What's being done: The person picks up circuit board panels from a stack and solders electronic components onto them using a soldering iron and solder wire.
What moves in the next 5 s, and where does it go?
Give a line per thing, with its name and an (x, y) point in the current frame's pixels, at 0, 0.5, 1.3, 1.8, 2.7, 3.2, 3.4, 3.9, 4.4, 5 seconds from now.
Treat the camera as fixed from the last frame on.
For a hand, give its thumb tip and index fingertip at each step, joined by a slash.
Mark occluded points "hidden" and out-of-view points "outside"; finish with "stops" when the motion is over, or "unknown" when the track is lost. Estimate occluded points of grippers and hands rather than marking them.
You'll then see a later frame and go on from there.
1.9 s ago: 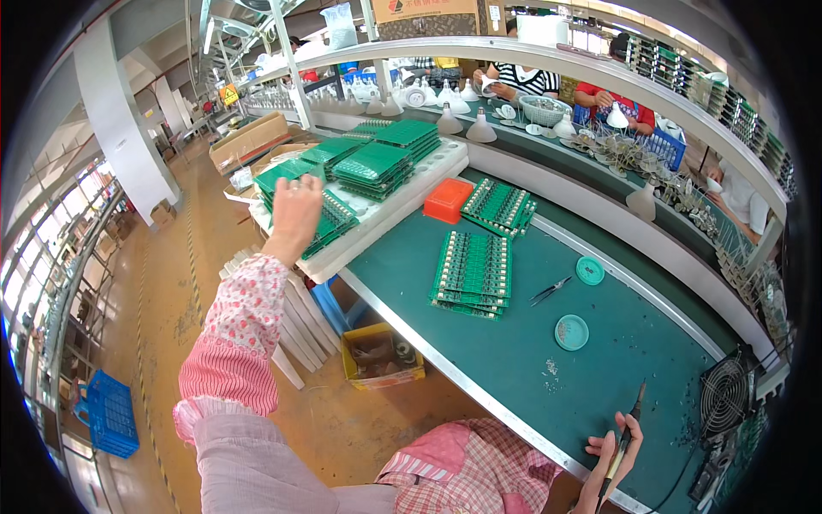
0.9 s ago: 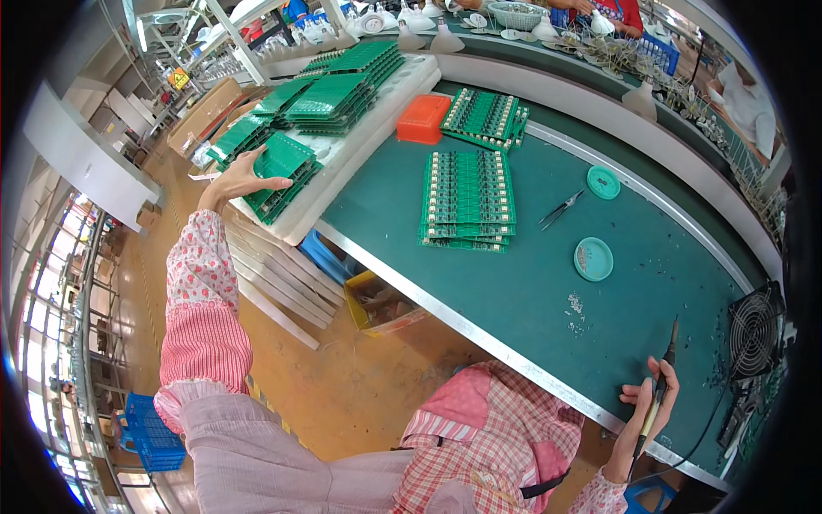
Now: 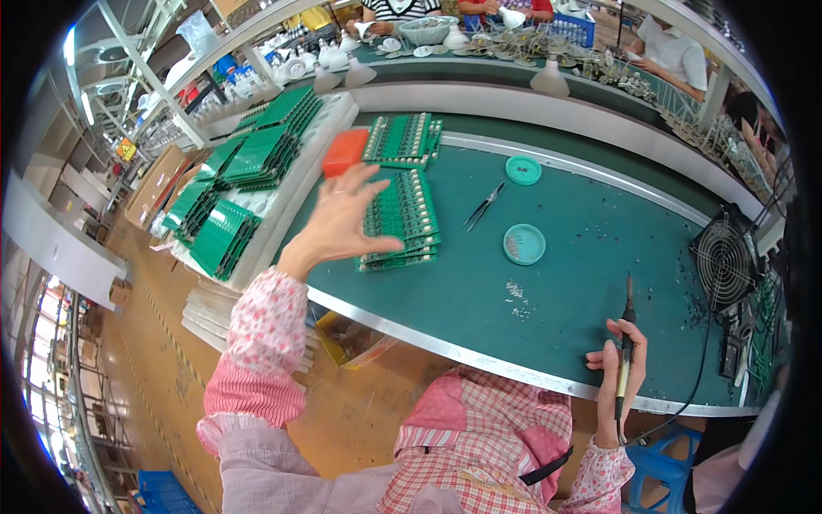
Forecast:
soldering iron: (627, 337) (625, 344) (619, 376) (622, 373) (620, 397) (595, 412) (593, 409) (574, 421) (620, 402) (633, 368)
green circuit board panel with connectors: (403, 208) (406, 199) (569, 344) (568, 363) (606, 360) stops
solder wire: hidden hidden (522, 392) (486, 367) (505, 371) (507, 371) (509, 370) (508, 370) (509, 366) (511, 360)
left hand: (393, 245)/(381, 186) (408, 248)/(382, 163) (563, 403)/(573, 388) (529, 390)/(516, 392) (540, 381)/(533, 383) (542, 378)/(539, 377) (543, 378)/(540, 377) (543, 378)/(543, 374) (541, 379)/(543, 374) (548, 371)/(539, 374)
right hand: (613, 343)/(621, 323) (611, 350)/(620, 328) (593, 400)/(603, 380) (584, 399)/(600, 383) (603, 405)/(614, 393) (584, 409)/(596, 402) (584, 407)/(594, 402) (565, 420)/(570, 407) (607, 402)/(614, 399) (639, 353)/(633, 360)

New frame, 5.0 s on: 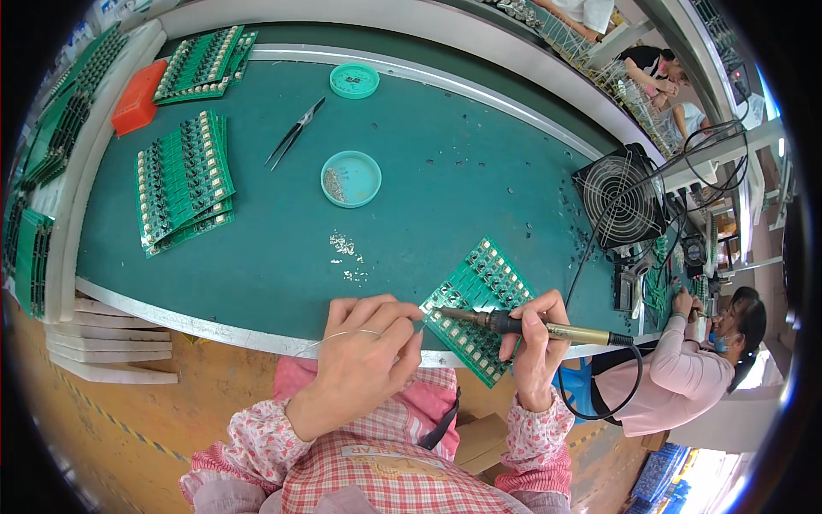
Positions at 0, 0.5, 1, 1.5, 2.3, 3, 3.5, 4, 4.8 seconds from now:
soldering iron: (524, 326) (519, 323) (564, 330) (664, 308) (512, 383) (488, 384) (481, 395) (512, 387) (479, 401)
solder wire: (360, 332) (361, 331) (361, 340) (373, 354) (372, 342) (375, 340) stops
left hand: (411, 338)/(401, 346) (410, 338)/(401, 344) (411, 345)/(405, 351) (415, 354)/(410, 355) (416, 344)/(410, 347) (423, 342)/(416, 344) stops
right hand: (530, 310)/(522, 315) (523, 307)/(517, 316) (580, 316)/(565, 325) (663, 301)/(667, 291) (490, 373)/(508, 369) (472, 371)/(485, 371) (460, 386)/(478, 384) (506, 380)/(516, 373) (465, 389)/(476, 388)

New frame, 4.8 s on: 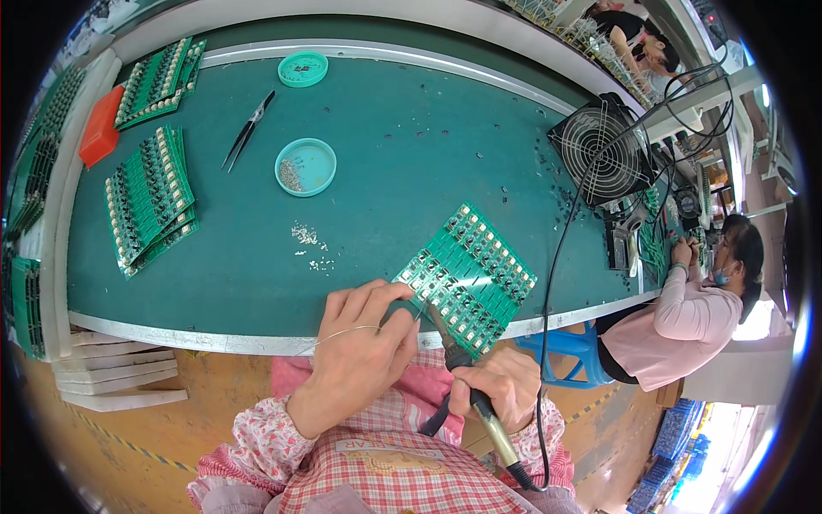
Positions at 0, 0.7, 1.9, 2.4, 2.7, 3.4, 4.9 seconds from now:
soldering iron: (470, 383) (515, 376) (469, 394) (465, 393) (511, 390) (510, 383) (536, 337)
solder wire: (360, 326) (362, 329) (369, 327) (369, 327) (369, 327) (375, 330) (381, 326)
right hand: (454, 371)/(464, 369) (505, 369)/(516, 359) (452, 388)/(463, 381) (447, 390)/(458, 380) (501, 385)/(511, 377) (488, 372)/(506, 370) (537, 318)/(531, 327)

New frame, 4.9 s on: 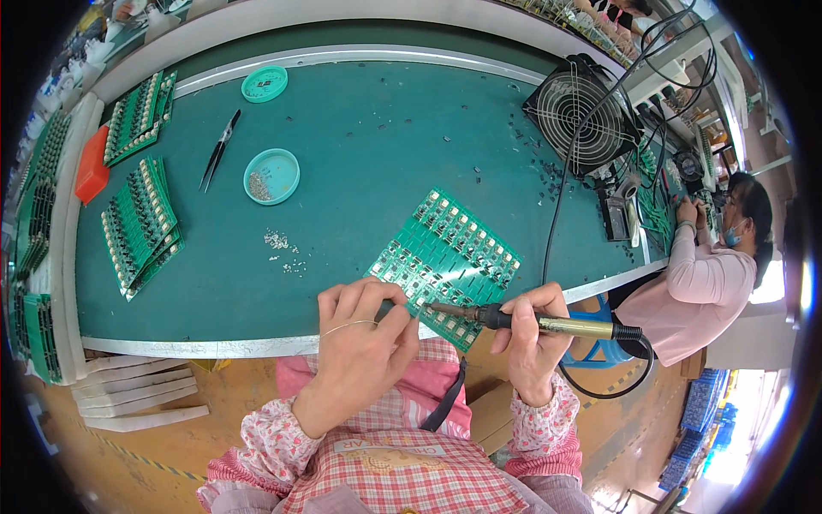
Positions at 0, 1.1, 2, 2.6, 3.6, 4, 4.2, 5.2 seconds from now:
soldering iron: (520, 320) (534, 349) (476, 393) (516, 369) (473, 392) (522, 355) (525, 345) (519, 361)
solder wire: (361, 321) (369, 336) (370, 330) stops
left hand: (407, 326)/(397, 334) (417, 340)/(407, 344) (415, 333)/(407, 339) stops
right hand: (518, 300)/(515, 310) (540, 331)/(536, 334) (458, 387)/(470, 380) (507, 360)/(515, 362) (462, 387)/(468, 384) (515, 345)/(521, 345) (519, 331)/(521, 334) (507, 350)/(520, 349)

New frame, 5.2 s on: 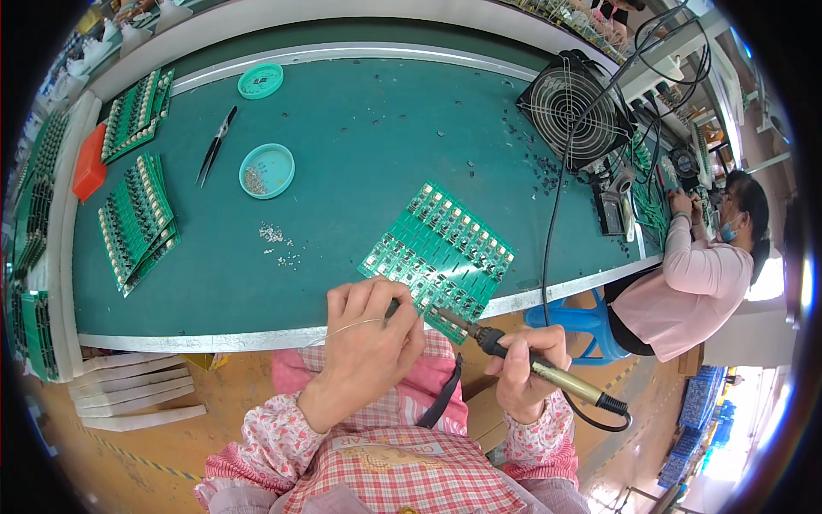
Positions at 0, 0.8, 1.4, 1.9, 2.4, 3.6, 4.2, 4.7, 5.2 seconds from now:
soldering iron: (514, 353) (491, 387) (646, 225) (486, 346) (511, 342) (468, 384) (443, 398) (494, 390) (484, 388)
green circuit board panel with connectors: (437, 258) (437, 258) (429, 254) (417, 254) stops
solder wire: (365, 321) (365, 320) (362, 318) (379, 393) (340, 345) (350, 340) (350, 340) (357, 340) (357, 338)
left hand: (412, 325)/(405, 325) (410, 325)/(402, 325) (438, 342)/(405, 312) (431, 385)/(433, 383) (391, 346)/(379, 355) (396, 335)/(387, 341) (395, 336)/(385, 344) (405, 342)/(392, 354) (405, 340)/(397, 345)
right hand: (501, 342)/(515, 342) (476, 374)/(483, 373) (639, 209)/(643, 197) (467, 369)/(471, 346) (484, 347)/(497, 337) (448, 376)/(460, 372) (432, 392)/(433, 385) (478, 385)/(493, 377) (462, 381)/(477, 375)

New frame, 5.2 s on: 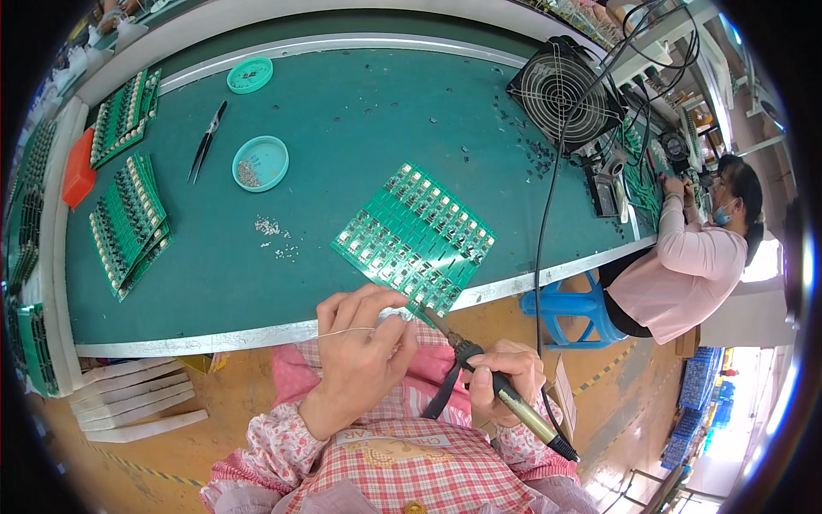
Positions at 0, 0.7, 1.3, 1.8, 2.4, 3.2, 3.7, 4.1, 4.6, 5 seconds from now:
soldering iron: (488, 373) (454, 393) (459, 390) (480, 383) (507, 378) (493, 380) (467, 398) (510, 383) (489, 383) (474, 393)
right hand: (466, 367)/(481, 360) (441, 382)/(448, 377) (444, 382)/(452, 375) (465, 376)/(474, 372) (493, 373)/(504, 364) (474, 374)/(489, 366) (456, 386)/(459, 383) (491, 379)/(502, 372) (472, 374)/(484, 369) (456, 384)/(467, 377)

